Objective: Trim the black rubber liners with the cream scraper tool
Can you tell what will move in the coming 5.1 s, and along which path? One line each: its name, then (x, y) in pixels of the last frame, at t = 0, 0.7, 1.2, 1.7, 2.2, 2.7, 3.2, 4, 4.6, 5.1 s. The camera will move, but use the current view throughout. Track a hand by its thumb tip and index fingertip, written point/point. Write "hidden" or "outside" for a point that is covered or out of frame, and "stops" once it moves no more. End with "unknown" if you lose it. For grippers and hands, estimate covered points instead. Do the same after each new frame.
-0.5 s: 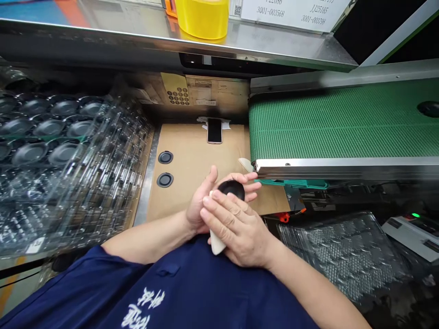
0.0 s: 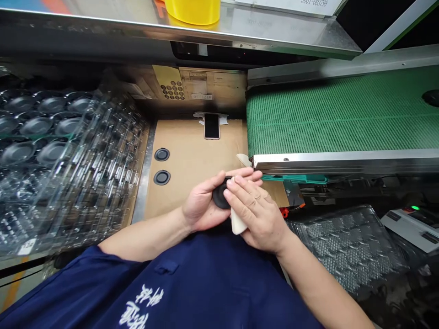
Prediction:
cream scraper tool: (237, 216) (265, 228) (260, 239) (253, 224) (260, 218) (255, 238) (269, 214) (268, 221) (234, 227) (247, 225)
black rubber liner: (222, 194) (229, 193) (231, 191) (242, 198) (245, 200) (248, 198) (249, 197) (249, 194) (246, 188) (244, 183)
left hand: (222, 168)/(249, 169) (226, 170)/(259, 169) (231, 171)/(252, 180) (234, 169)/(262, 194) (236, 169)/(265, 194) (234, 165)/(266, 191) (249, 179)/(274, 183) (239, 164)/(272, 179) unknown
right hand: (238, 222)/(222, 201) (252, 227)/(250, 206) (249, 233)/(241, 215) (250, 224)/(240, 203) (252, 221)/(246, 201) (248, 234)/(238, 216) (266, 213)/(257, 197) (255, 219)/(257, 198) (233, 229)/(222, 206) (246, 218)/(233, 198)

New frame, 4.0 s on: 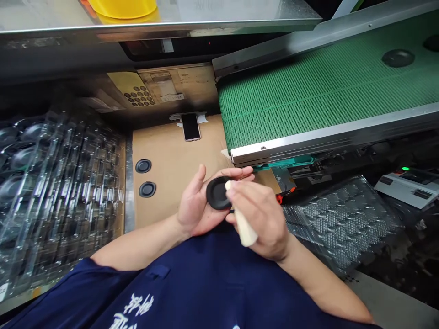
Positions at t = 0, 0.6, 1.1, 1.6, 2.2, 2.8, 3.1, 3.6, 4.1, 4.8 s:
cream scraper tool: (241, 218) (209, 230) (223, 226) (230, 220) (246, 229) (239, 214) (236, 214) (223, 228) (244, 200) (239, 213)
black rubber liner: (220, 193) (216, 188) (212, 183) (213, 187) (211, 192) (215, 196) (217, 195) (216, 191) (212, 191) (209, 186)
right hand: (231, 217)/(225, 197) (210, 232)/(193, 211) (223, 218)/(204, 201) (235, 216)/(211, 200) (235, 229)/(226, 206) (237, 213)/(224, 194) (231, 218)/(219, 199) (221, 223)/(204, 206) (237, 204)/(228, 184) (230, 216)/(219, 197)

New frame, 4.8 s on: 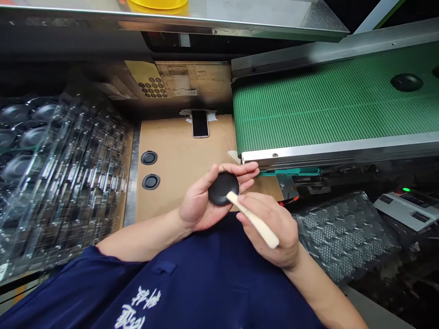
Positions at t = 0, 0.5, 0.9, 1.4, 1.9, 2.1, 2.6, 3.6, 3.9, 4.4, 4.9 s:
cream scraper tool: (253, 220) (269, 229) (254, 229) (289, 229) (248, 233) (239, 234) (245, 212) (245, 202) stops
black rubber liner: (224, 188) (222, 193) (226, 199) (225, 196) (223, 194) (222, 192) (207, 182) (189, 186) (186, 189) (158, 179) (153, 180)
left hand: (220, 162)/(245, 171) (202, 155)/(253, 162) (221, 172)/(258, 170) (212, 160)/(258, 168) (222, 179)/(253, 168) (220, 172)/(249, 164) (201, 164)/(226, 157) (194, 180)/(192, 179) (192, 193)/(190, 179) (165, 181)/(157, 169) (161, 183)/(150, 173)
right hand: (241, 221)/(237, 202) (252, 223)/(255, 203) (254, 223)/(242, 202) (266, 222)/(269, 203) (240, 233)/(229, 214) (236, 231)/(223, 213) (241, 214)/(232, 198) (244, 204)/(240, 200) stops

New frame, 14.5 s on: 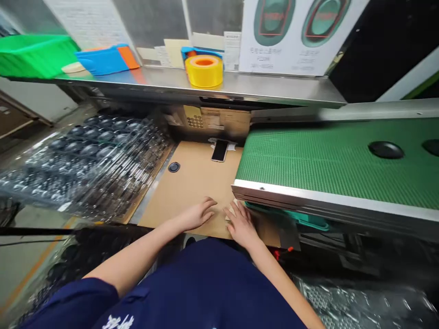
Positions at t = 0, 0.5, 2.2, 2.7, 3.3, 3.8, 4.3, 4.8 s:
cream scraper tool: hidden (243, 233) hidden hidden (164, 204) (163, 200) (155, 209) (150, 206)
black rubber liner: (385, 150) (385, 150) (168, 198) (154, 200) (130, 203) (156, 204) (152, 197) (153, 197)
left hand: (210, 212)/(216, 203) (286, 170)/(297, 159) (161, 189)/(175, 189) (144, 190)/(145, 192) (117, 188)/(140, 182) (152, 192)/(171, 184) (146, 186)/(156, 182) (141, 179)/(157, 186)
right hand: (228, 226)/(223, 213) (241, 242)/(243, 228) unknown

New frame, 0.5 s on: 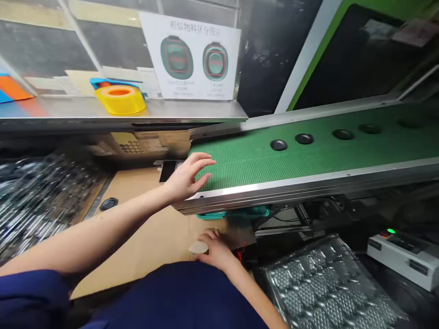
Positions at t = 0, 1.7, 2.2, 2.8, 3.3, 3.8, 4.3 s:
cream scraper tool: (198, 247) hidden hidden (73, 250) (74, 245) (59, 261) (50, 260)
black rubber liner: (279, 144) (92, 243) (64, 252) (7, 269) (60, 255) (52, 247) (54, 248)
left hand: (208, 175)/(215, 164) (79, 235)/(102, 228) (48, 244)/(51, 246) outside/(29, 234) (55, 241)/(85, 222) (43, 237)/(58, 227) (35, 231)/(59, 231)

